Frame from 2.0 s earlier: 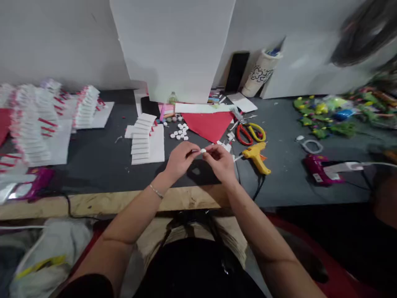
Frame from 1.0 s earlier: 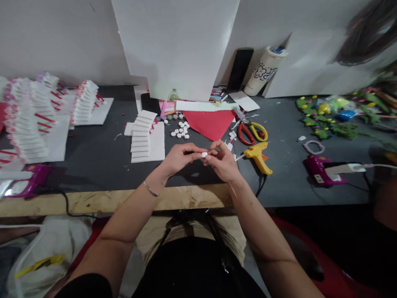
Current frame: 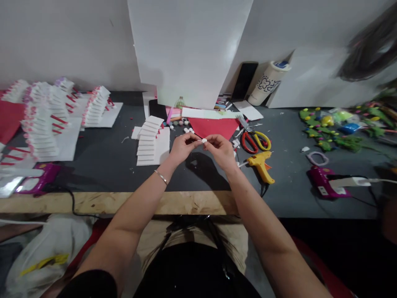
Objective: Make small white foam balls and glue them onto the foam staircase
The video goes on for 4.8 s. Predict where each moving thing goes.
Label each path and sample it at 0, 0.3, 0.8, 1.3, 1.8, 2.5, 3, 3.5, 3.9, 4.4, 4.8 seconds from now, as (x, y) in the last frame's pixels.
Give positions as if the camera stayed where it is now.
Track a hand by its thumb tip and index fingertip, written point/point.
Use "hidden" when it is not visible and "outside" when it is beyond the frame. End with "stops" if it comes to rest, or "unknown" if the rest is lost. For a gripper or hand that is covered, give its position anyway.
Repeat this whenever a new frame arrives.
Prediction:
left hand: (203, 143)/(200, 143) (205, 143)/(200, 145) (206, 145)/(204, 144) (207, 144)/(207, 143) (204, 149)/(208, 147) (204, 146)/(203, 143) (205, 145)/(204, 141) (205, 143)/(206, 141) (207, 145)/(206, 143) stops
right hand: (203, 142)/(205, 141) (204, 143)/(206, 143) (207, 146)/(209, 143) (210, 142)/(209, 141) (207, 148)/(211, 143) (206, 144)/(206, 142) (207, 144)/(206, 146) (208, 143)/(207, 144) (209, 143)/(207, 142) (213, 138)/(208, 147) (208, 144)/(208, 145)

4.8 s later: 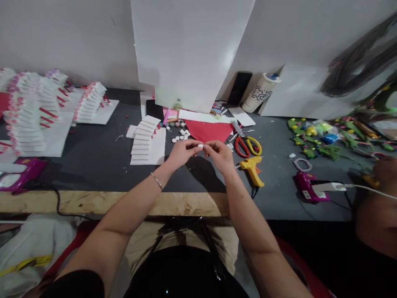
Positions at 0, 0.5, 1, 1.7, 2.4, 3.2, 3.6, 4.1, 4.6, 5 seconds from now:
yellow hot glue gun: (251, 166) (251, 166) (251, 166) (251, 166) (251, 166) (276, 171) (238, 170) (229, 171) stops
left hand: (203, 149)/(203, 146) (203, 148)/(202, 147) (201, 148)/(202, 145) (209, 155)/(210, 149) (213, 153)/(210, 150) (208, 149)/(207, 146) stops
right hand: (204, 146)/(204, 147) (204, 146)/(203, 149) (203, 145)/(202, 149) (220, 151)/(215, 151) (213, 150)/(211, 153) (262, 172)/(259, 171) (225, 177)/(222, 179) (215, 178)/(220, 183) stops

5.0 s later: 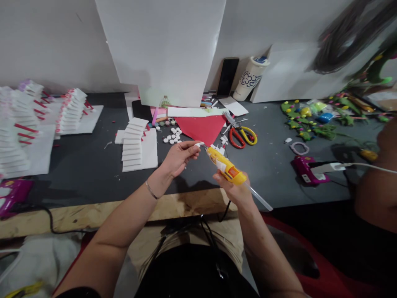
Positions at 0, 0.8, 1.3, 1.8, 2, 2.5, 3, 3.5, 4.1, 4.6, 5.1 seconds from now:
left hand: (200, 146)/(201, 143) (201, 150)/(200, 144) (203, 152)/(203, 148) (204, 153)/(203, 149) (204, 154)/(203, 149) (204, 154)/(203, 150) (204, 155)/(203, 150) (204, 155)/(203, 151) (204, 154)/(204, 149) (203, 151)/(205, 147) (202, 150)/(205, 147)
right hand: (211, 176)/(219, 181) (222, 167)/(229, 162) (214, 152)/(206, 149) (213, 153)/(206, 153) (213, 154)/(204, 154) (212, 155)/(203, 154) (212, 156)/(202, 155) (212, 156)/(202, 156) (212, 156)/(202, 155) stops

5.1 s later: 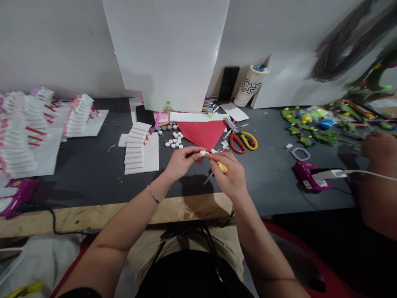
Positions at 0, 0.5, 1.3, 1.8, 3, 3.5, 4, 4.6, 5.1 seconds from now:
small white foam ball: (203, 152) (201, 150) (184, 171) (184, 171) (184, 162) (180, 161) hidden hidden hidden
left hand: (203, 154)/(206, 151) (201, 152)/(204, 148) (183, 172)/(186, 175) (182, 172)/(185, 175) (184, 164)/(184, 160) (179, 164)/(180, 161) (167, 139)/(171, 133) (171, 140)/(180, 136) (156, 138)/(164, 136)
right hand: (213, 161)/(204, 157) (213, 161)/(205, 156) (248, 163)/(246, 159) (250, 161)/(253, 166) (251, 162)/(254, 167) (252, 161)/(253, 167) (252, 161)/(253, 166) (257, 171)/(257, 170) (259, 176)/(260, 174)

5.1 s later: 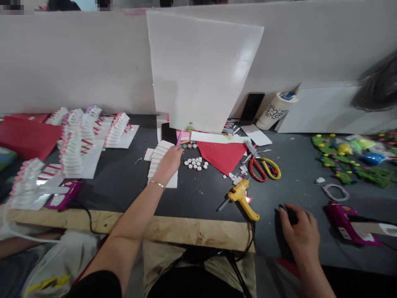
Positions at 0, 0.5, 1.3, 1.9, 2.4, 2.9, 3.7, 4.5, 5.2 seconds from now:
yellow hot glue gun: (241, 196) (241, 196) (241, 196) (241, 196) (241, 196) (241, 196) (240, 196) (284, 194) (275, 201)
white rectangular foam sheet: (256, 135) (256, 135) (256, 135) (256, 135) (256, 131) (238, 172) (179, 211) (180, 209) (194, 195)
left hand: (179, 154)/(185, 153) (185, 156)/(189, 158) (201, 192)/(204, 194) (197, 194)/(198, 198) (197, 194)/(198, 198) (192, 193)/(193, 189) (174, 225)/(171, 218) (175, 217)/(175, 207) (190, 216)/(189, 194)
right hand: (283, 210)/(284, 207) (280, 208)/(282, 208) (275, 213)/(274, 210) (268, 155)/(267, 158) (270, 137)/(267, 139) (253, 171)/(247, 170) (242, 211)/(242, 199) (288, 203)/(289, 194) (231, 208)/(227, 199)

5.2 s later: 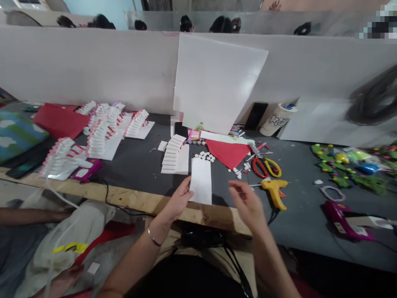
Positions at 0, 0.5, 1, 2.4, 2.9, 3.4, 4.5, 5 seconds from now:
white rectangular foam sheet: (201, 180) (198, 188) (200, 192) (217, 179) (223, 176) (206, 169) stops
scissors with red and yellow handles: (262, 161) (262, 161) (262, 161) (262, 161) (262, 161) (263, 157) (275, 164) hidden
left hand: (197, 194)/(197, 178) (199, 191)/(198, 194) (202, 192)/(201, 195) (205, 173)/(205, 170) (199, 160)/(207, 165) (202, 166)/(203, 161) stops
right hand: (234, 188)/(231, 183) (206, 197)/(201, 186) (206, 200)/(201, 189) (231, 181)/(229, 177) (241, 182)/(235, 179) (253, 168)/(252, 159) (294, 157)/(261, 168) unknown

